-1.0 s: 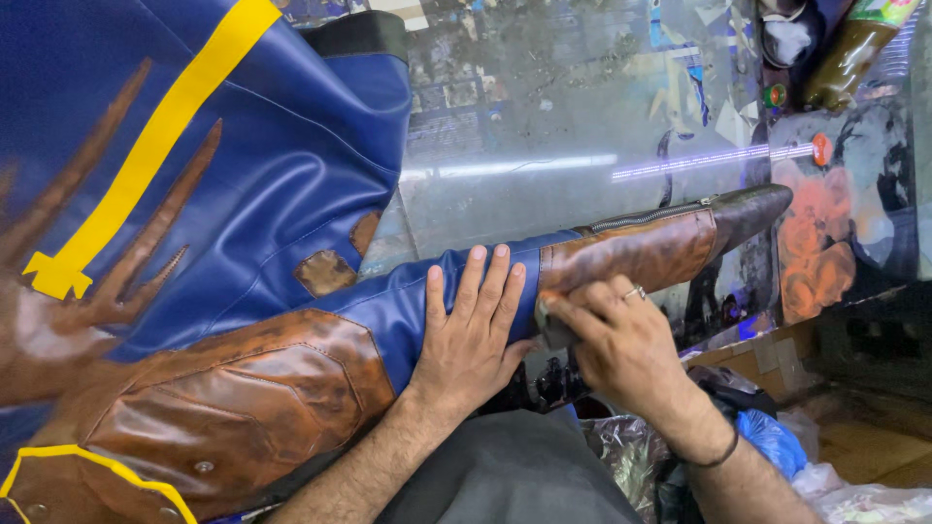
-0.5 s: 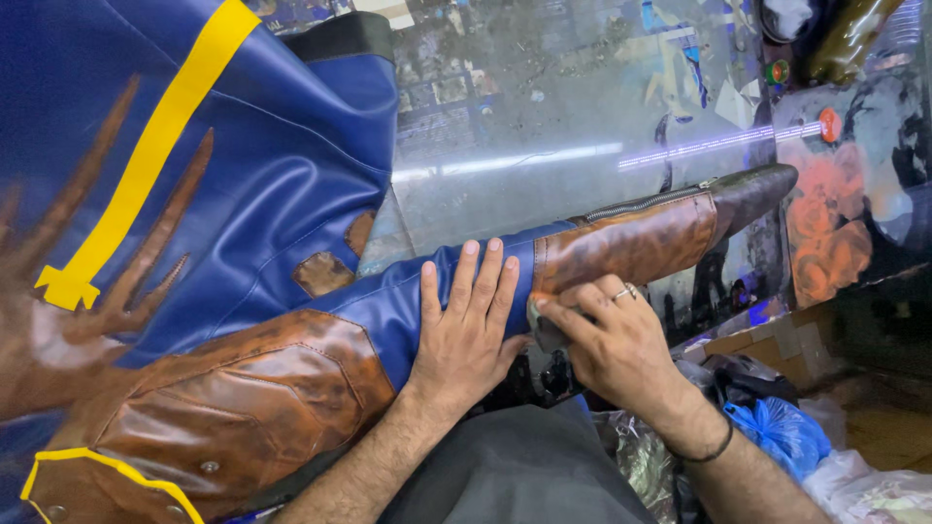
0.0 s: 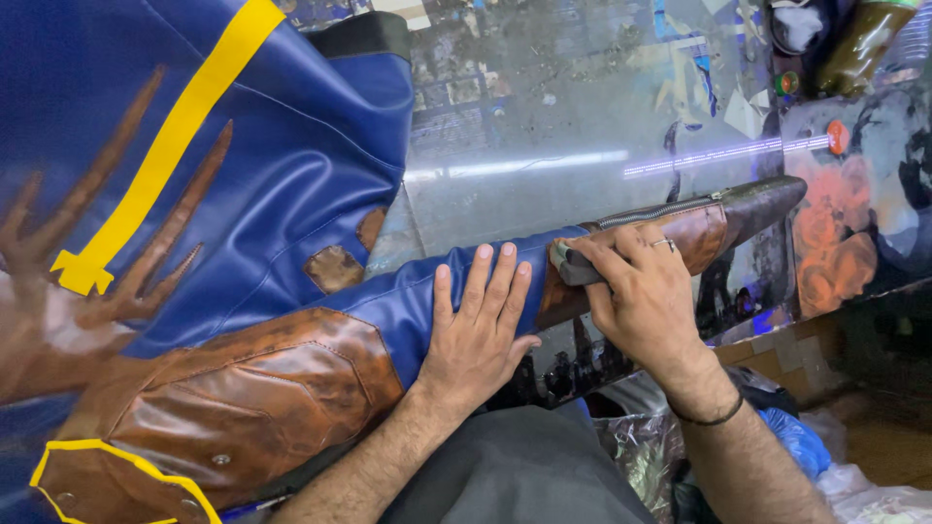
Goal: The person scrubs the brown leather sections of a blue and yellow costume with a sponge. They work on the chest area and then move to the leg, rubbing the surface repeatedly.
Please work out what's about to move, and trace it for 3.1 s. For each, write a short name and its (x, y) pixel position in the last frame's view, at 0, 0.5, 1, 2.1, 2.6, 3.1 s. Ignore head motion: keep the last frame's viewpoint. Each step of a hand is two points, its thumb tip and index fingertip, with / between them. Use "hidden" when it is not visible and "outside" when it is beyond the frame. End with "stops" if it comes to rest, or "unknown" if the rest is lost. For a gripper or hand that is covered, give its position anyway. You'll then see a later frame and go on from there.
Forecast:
small dark sponge: (572, 263) (564, 328) (559, 331) (564, 316) (562, 337) (563, 327)
left hand: (535, 343)/(523, 264) (537, 341)/(527, 266) (536, 343)/(527, 263) (538, 346)/(525, 260) (535, 348)/(518, 247) (531, 336)/(506, 228)
right hand: (598, 277)/(576, 240) (600, 333)/(554, 304) (594, 338)/(552, 305) (585, 318)/(548, 296) (583, 330)/(548, 315) (581, 322)/(546, 303)

